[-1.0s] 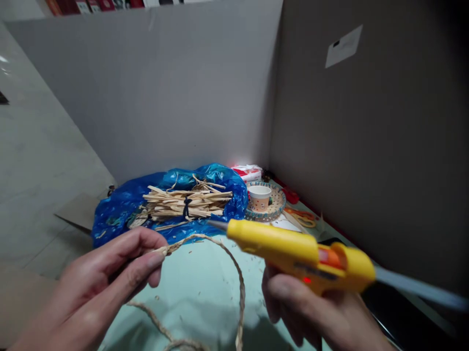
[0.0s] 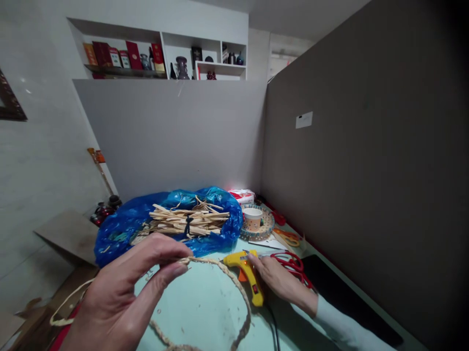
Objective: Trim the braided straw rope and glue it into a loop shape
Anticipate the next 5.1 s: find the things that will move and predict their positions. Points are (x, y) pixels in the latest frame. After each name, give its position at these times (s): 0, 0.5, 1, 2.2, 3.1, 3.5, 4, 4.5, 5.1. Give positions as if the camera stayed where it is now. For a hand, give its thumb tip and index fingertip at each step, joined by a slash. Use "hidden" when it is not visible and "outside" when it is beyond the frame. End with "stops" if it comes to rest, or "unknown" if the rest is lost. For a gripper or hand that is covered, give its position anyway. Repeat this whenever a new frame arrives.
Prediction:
yellow hot glue gun: (245, 271) (255, 280) stops
braided straw rope: (213, 261) (223, 255) (231, 252) (235, 255) (236, 259) (235, 266) stops
left hand: (182, 263)/(186, 262) (202, 253)/(205, 255) (221, 260)/(223, 257) (225, 272)/(237, 258) (222, 269)/(234, 261) (216, 273)/(231, 265) (223, 271)/(237, 268) (225, 274)/(238, 275) (222, 271)/(237, 270)
right hand: (246, 259)/(260, 279) (233, 280)/(235, 297) (233, 258)/(235, 268) (235, 259)/(245, 251) (235, 265)/(240, 241) (240, 270)/(239, 254) (242, 270)/(240, 260) (242, 271)/(238, 265) (244, 264)/(238, 261)

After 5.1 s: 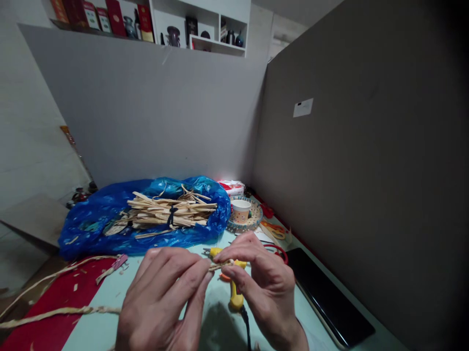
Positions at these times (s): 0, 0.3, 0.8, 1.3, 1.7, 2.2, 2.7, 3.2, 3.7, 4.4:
braided straw rope: (217, 266) (221, 265) (221, 268) (216, 261) (205, 262) (183, 284) (187, 297) (200, 310) (194, 318) (188, 327)
left hand: (200, 270)/(216, 270) (202, 271)/(218, 267) (218, 279)/(225, 263) (195, 265)/(216, 254) (165, 276)/(163, 280) (191, 287)/(193, 279) (191, 300)/(193, 309) (200, 303)/(193, 342) (196, 300)/(190, 332) (193, 299)/(188, 342)
right hand: (225, 264)/(217, 260) (227, 264)/(219, 265) (220, 269)/(213, 269) (220, 264)/(214, 267) (223, 271)/(218, 277) (199, 306)/(187, 307) (201, 287)/(192, 275) (198, 301)/(197, 302) (194, 305)/(194, 309) (192, 312)/(196, 321)

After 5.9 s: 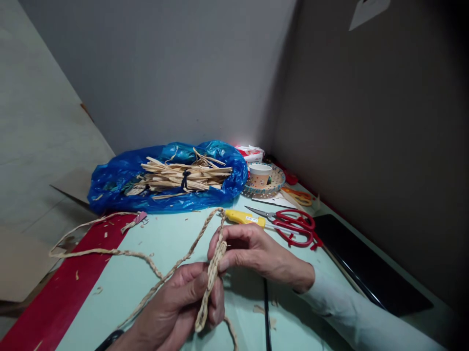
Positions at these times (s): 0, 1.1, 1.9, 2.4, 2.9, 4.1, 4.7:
braided straw rope: (212, 275) (216, 240) (223, 227) (238, 206) (249, 189) (247, 203) (265, 228)
left hand: (217, 271)/(213, 306) (208, 261)/(207, 284) (201, 260)/(204, 243) (151, 290)/(149, 306) (172, 127)/(162, 114) (227, 207)/(235, 201) (254, 226)/(256, 232)
right hand: (212, 266)/(212, 263) (222, 227)/(221, 227) (232, 219)/(229, 219) unknown

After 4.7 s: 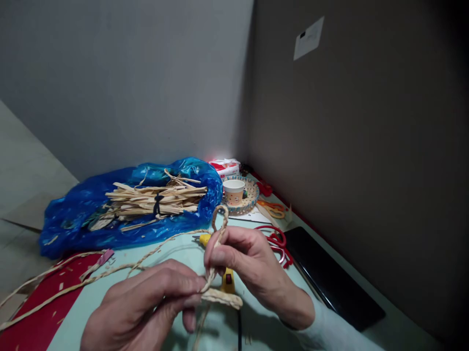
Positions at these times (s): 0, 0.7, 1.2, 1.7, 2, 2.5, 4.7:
braided straw rope: (213, 291) (221, 309) (212, 300) (218, 291) (167, 263) (169, 295) (164, 293)
right hand: (204, 250)/(208, 267) (204, 251)/(214, 281) (204, 259)/(197, 250) (212, 238)/(216, 251) (227, 217)/(232, 243) (178, 300)/(178, 297) (170, 301)/(171, 292)

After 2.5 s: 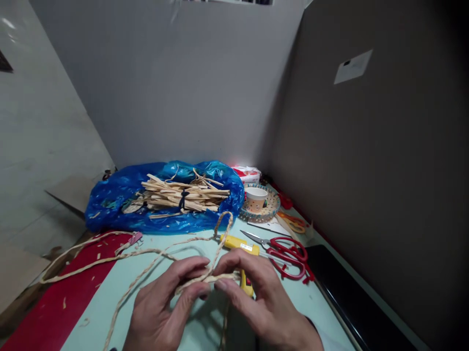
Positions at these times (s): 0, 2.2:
left hand: (204, 276)/(205, 263) (225, 291)/(225, 282)
right hand: (217, 283)/(217, 280) (211, 282)/(209, 275)

